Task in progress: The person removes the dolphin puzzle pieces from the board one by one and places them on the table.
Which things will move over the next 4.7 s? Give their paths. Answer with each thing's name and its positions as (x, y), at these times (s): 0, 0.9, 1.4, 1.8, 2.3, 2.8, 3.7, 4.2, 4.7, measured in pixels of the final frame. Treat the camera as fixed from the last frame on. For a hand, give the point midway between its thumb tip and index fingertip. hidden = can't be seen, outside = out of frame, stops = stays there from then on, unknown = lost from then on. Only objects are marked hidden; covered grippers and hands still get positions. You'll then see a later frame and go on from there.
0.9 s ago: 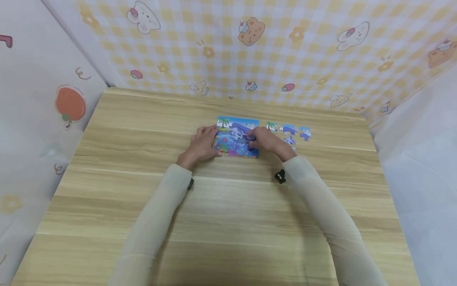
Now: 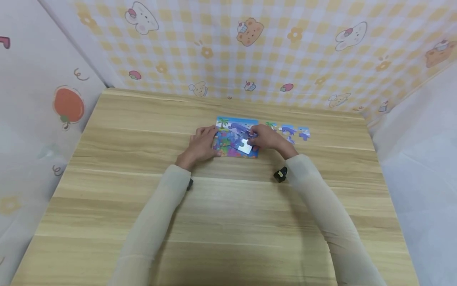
blue-purple puzzle edge piece with dolphin body: (248, 134) (248, 135) (249, 135) (248, 135) (248, 137) (265, 137) (305, 145) stops
left hand: (217, 140) (217, 140) (217, 140) (232, 150) (235, 153) (234, 152) (227, 144) (220, 143) (219, 142)
right hand: (247, 141) (248, 142) (247, 140) (245, 141) (247, 136) (267, 134) (308, 144) stops

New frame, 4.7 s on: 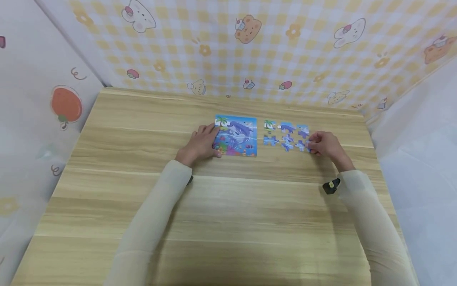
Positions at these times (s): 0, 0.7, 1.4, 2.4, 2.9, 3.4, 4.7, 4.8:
puzzle corner piece with green seaweed: (223, 147) (223, 147) (223, 147) (238, 145) (257, 151) (269, 155) hidden hidden
right hand: (307, 144) (279, 139) (226, 142) (241, 143) (261, 151) (272, 157) (238, 143) (235, 144)

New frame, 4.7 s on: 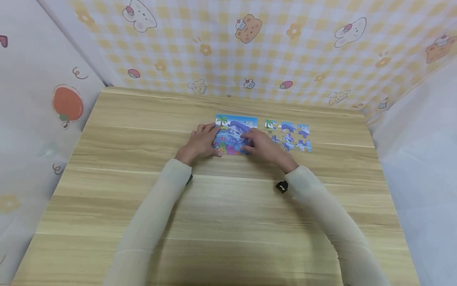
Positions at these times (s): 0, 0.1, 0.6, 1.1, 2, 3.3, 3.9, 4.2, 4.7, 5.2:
puzzle edge piece with magenta coral: (235, 149) (235, 149) (232, 145) (233, 145) (261, 154) (289, 158) stops
right hand: (239, 143) (236, 143) (233, 146) (234, 144) (266, 152) (297, 159) (296, 159) (296, 159) (274, 148) (246, 146)

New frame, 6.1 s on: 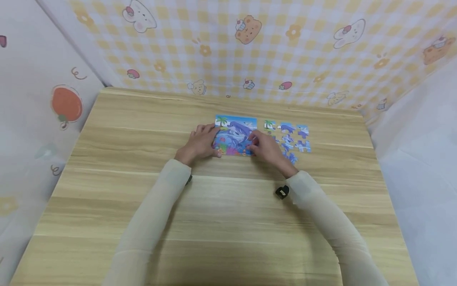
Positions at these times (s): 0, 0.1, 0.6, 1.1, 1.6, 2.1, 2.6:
blue puzzle corner piece with red fish: (246, 146) (247, 146) (260, 148) (282, 151) (300, 154) (308, 160) (309, 162)
right hand: (246, 144) (247, 142) (263, 145) (285, 149) (305, 153) (313, 158) (315, 164)

